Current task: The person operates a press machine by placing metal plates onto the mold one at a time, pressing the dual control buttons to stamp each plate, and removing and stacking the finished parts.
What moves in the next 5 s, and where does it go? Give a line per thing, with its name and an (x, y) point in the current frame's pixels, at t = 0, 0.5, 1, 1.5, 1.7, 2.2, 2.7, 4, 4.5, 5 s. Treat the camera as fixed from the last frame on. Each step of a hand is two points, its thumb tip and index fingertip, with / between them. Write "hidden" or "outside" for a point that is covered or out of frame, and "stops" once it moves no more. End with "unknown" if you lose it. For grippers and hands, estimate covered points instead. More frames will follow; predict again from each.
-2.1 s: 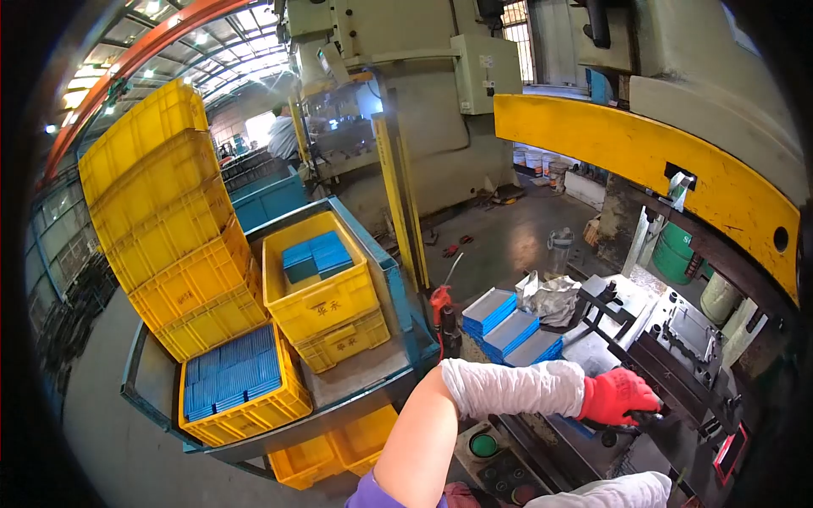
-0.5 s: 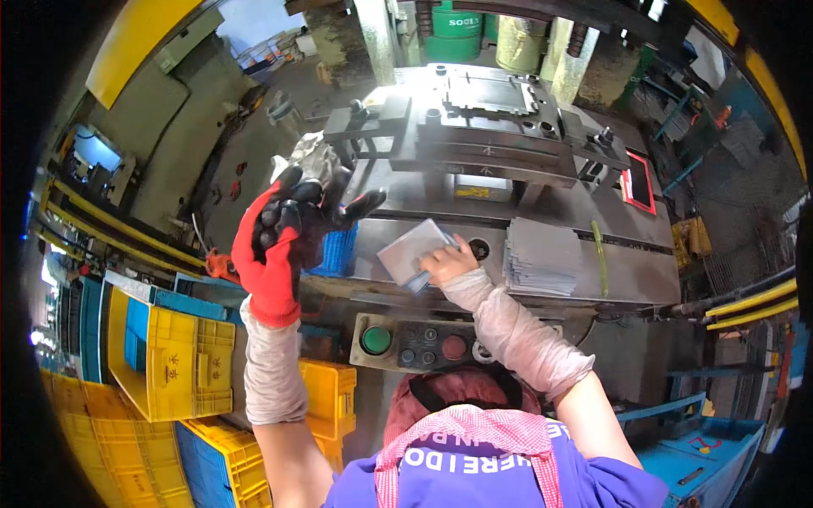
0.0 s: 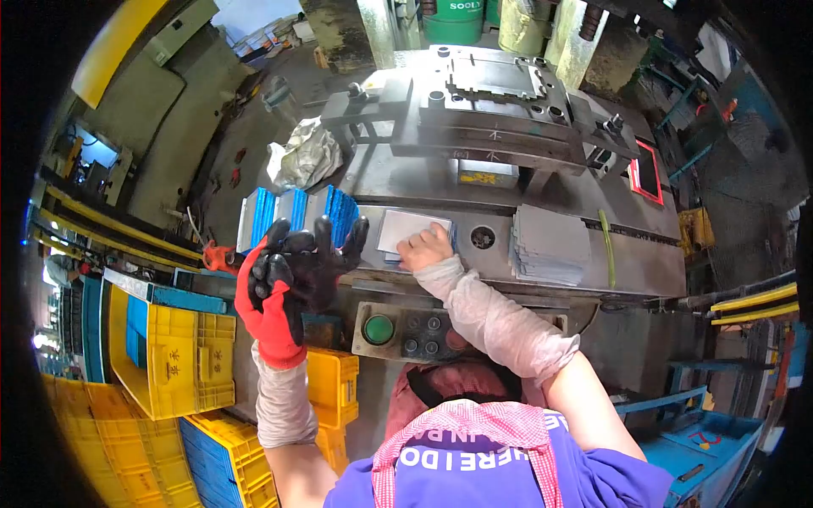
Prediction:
left hand: (275, 269)/(265, 238) (305, 263)/(299, 236) (331, 229)/(362, 198) (405, 198)/(416, 184) (408, 209)/(380, 183) (479, 320)/(478, 288) (474, 320)/(481, 282) (518, 353)/(533, 335) (520, 348)/(534, 324) (538, 379)/(554, 358)
right hand: (406, 265)/(409, 254) (428, 254)/(425, 253) (463, 297)/(452, 258) (526, 308)/(536, 252) (536, 281)/(544, 242) (512, 282)/(517, 242) (521, 284)/(520, 243) (509, 283)/(512, 260) (519, 257)/(520, 234) (547, 255)/(553, 209)

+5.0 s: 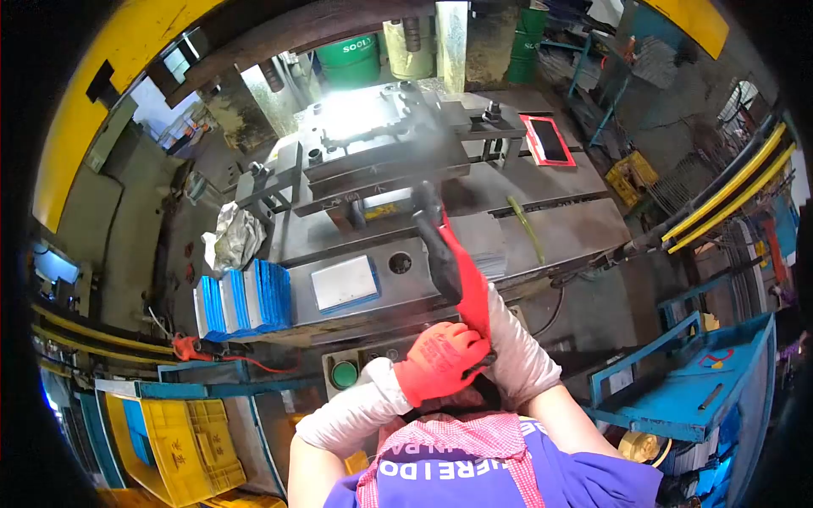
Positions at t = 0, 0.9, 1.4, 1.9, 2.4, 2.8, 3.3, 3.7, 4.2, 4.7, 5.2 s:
metal plate with blue film: hidden (462, 244) (459, 244) (398, 154) (342, 108) (343, 115) (356, 114) stops
left hand: (475, 372)/(483, 348) (368, 380)/(360, 354) (378, 371)/(370, 346) (363, 369)/(351, 346) (344, 386)/(329, 368) (329, 384)/(318, 375) (338, 369)/(320, 366) (345, 371)/(319, 368) (348, 373)/(323, 368) stops
right hand: (430, 259)/(426, 216) (471, 268)/(445, 214) (473, 258)/(455, 219) (446, 175)/(423, 144) (360, 132)/(357, 117) (343, 140)/(354, 117) (396, 126)/(399, 99) (381, 136)/(384, 111) (540, 315)/(552, 309) (510, 335)/(523, 321) (506, 336)/(528, 322)

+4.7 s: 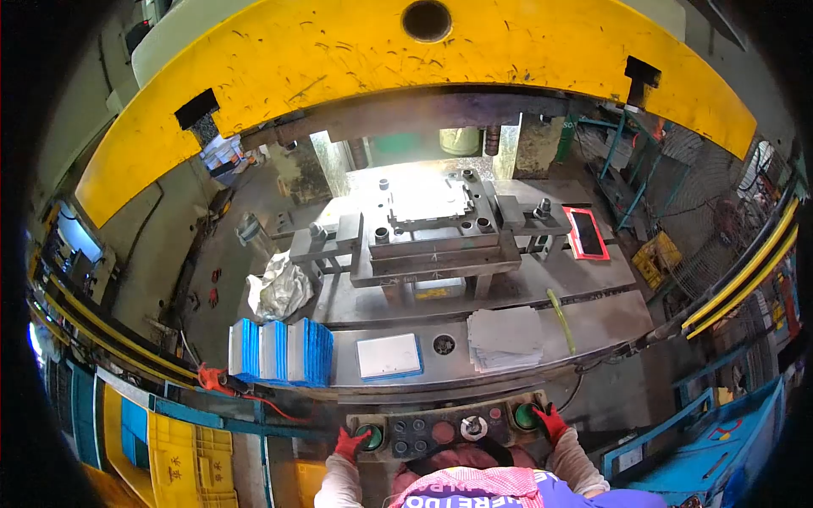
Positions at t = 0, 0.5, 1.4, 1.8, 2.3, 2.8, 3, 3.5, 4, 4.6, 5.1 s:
metal plate with blue film: (426, 201) (426, 201) (426, 201) (426, 201) (426, 201) (417, 299) (391, 340) (393, 351) stops
left hand: (367, 434)/(341, 424) (371, 437)/(339, 423) (371, 435)/(344, 422) (366, 432)/(345, 420) (432, 339)/(414, 300) (401, 326)/(407, 314) (387, 367)/(390, 357) (383, 381)/(390, 365) (388, 386)/(388, 367) stops
right hand: (531, 415)/(544, 403) (528, 417)/(549, 404) (527, 415)/(549, 405) (528, 414)/(549, 405) (564, 350)/(601, 326) (545, 369)/(565, 334) (541, 370)/(559, 335) (535, 367)/(550, 335) (529, 365)/(542, 331) (515, 357)/(501, 315) (521, 365)/(508, 311)

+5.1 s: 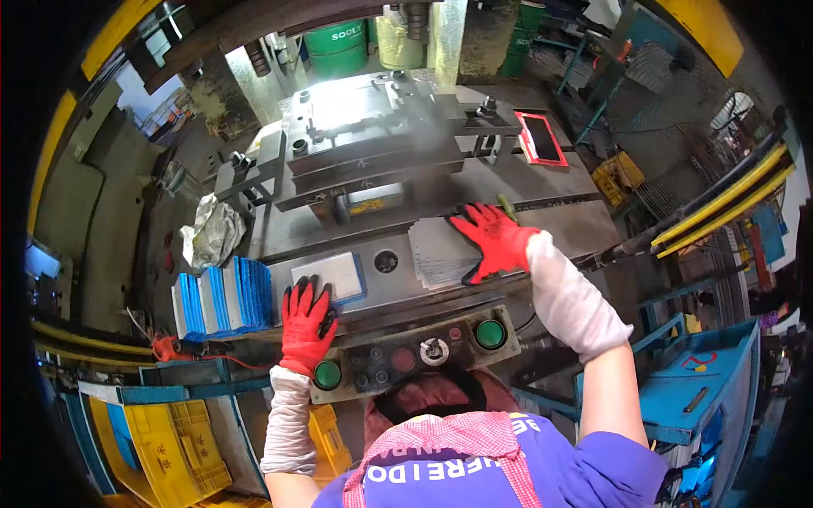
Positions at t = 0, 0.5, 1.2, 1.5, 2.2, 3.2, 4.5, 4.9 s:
metal plate with blue film: (447, 241) (447, 243) (363, 117) (356, 102) (421, 176) (396, 160) (348, 112) (359, 109)
left hand: (333, 322)/(328, 291) (325, 347)/(304, 316) (311, 389)/(280, 372) (313, 360)/(282, 335) (340, 118)/(333, 114) (298, 379)/(290, 371) (326, 399)/(301, 386) (322, 375)/(301, 373)
right hand: (474, 280)/(453, 218) (478, 240)/(465, 222) (376, 102)/(366, 86) (401, 110)/(384, 82) (490, 205)/(485, 166) (469, 171)/(459, 148) (331, 118)/(345, 98) (395, 130)/(392, 102)

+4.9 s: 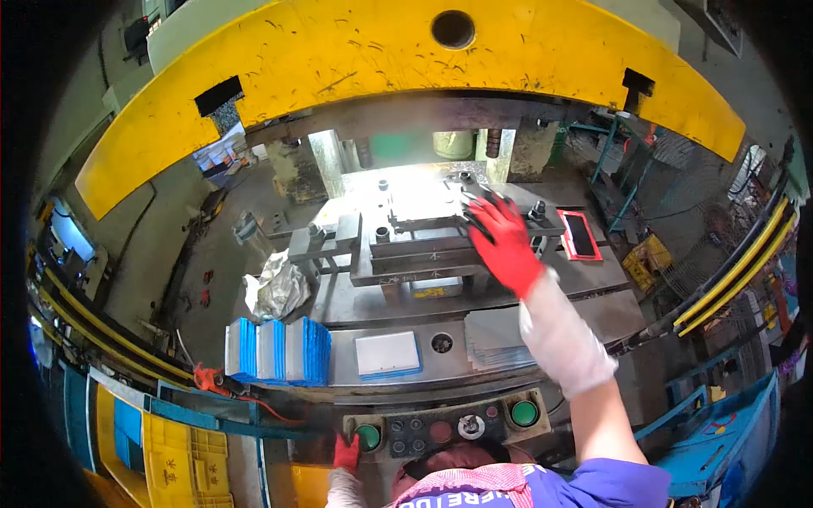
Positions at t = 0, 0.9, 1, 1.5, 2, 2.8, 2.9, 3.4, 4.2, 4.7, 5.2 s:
metal plate with blue film: (423, 201) (423, 201) (423, 201) (423, 201) hidden hidden hidden (404, 146) (422, 136) (385, 244) (381, 346)
left hand: (359, 437)/(336, 432) (368, 442)/(338, 430) (369, 441)/(338, 429) (369, 441)/(336, 427) (369, 440)/(336, 428) (361, 435)/(320, 425) (362, 424)/(314, 410) (405, 161)/(394, 140) (413, 147)/(418, 132) (363, 261)/(362, 224) (380, 371)/(354, 319)
right hand: (473, 235)/(471, 211) (526, 414)/(541, 401) (525, 415)/(538, 400) (522, 416)/(546, 402) (522, 415)/(545, 403) (553, 399)/(567, 393) (578, 381)/(597, 374) (503, 359)/(511, 327) (497, 353)/(505, 323) stops

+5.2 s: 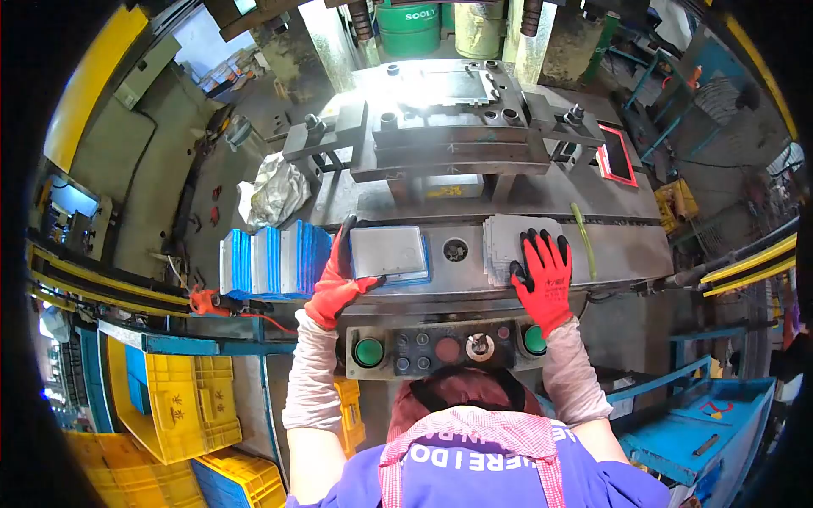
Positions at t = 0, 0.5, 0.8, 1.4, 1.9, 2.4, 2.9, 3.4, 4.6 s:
flat gray metal plate: (521, 243) (521, 243) (521, 243) (521, 243) (521, 243) (527, 243) (525, 237) (524, 244) (428, 85)
left hand: (381, 284)/(352, 221) (380, 296)/(359, 249) (386, 284)/(388, 271) (374, 289)/(388, 275) (380, 289)/(381, 262) (364, 271)/(352, 245) (349, 327)/(325, 303) (355, 355)/(333, 336) (345, 379)/(321, 363)
right hand: (518, 273)/(527, 238) (518, 272)/(527, 238) (517, 272)/(527, 238) (518, 272)/(528, 238) (525, 271)/(537, 235) (542, 259)/(552, 207) (542, 269)/(524, 205) (545, 276)/(539, 251) (442, 113)/(438, 83)

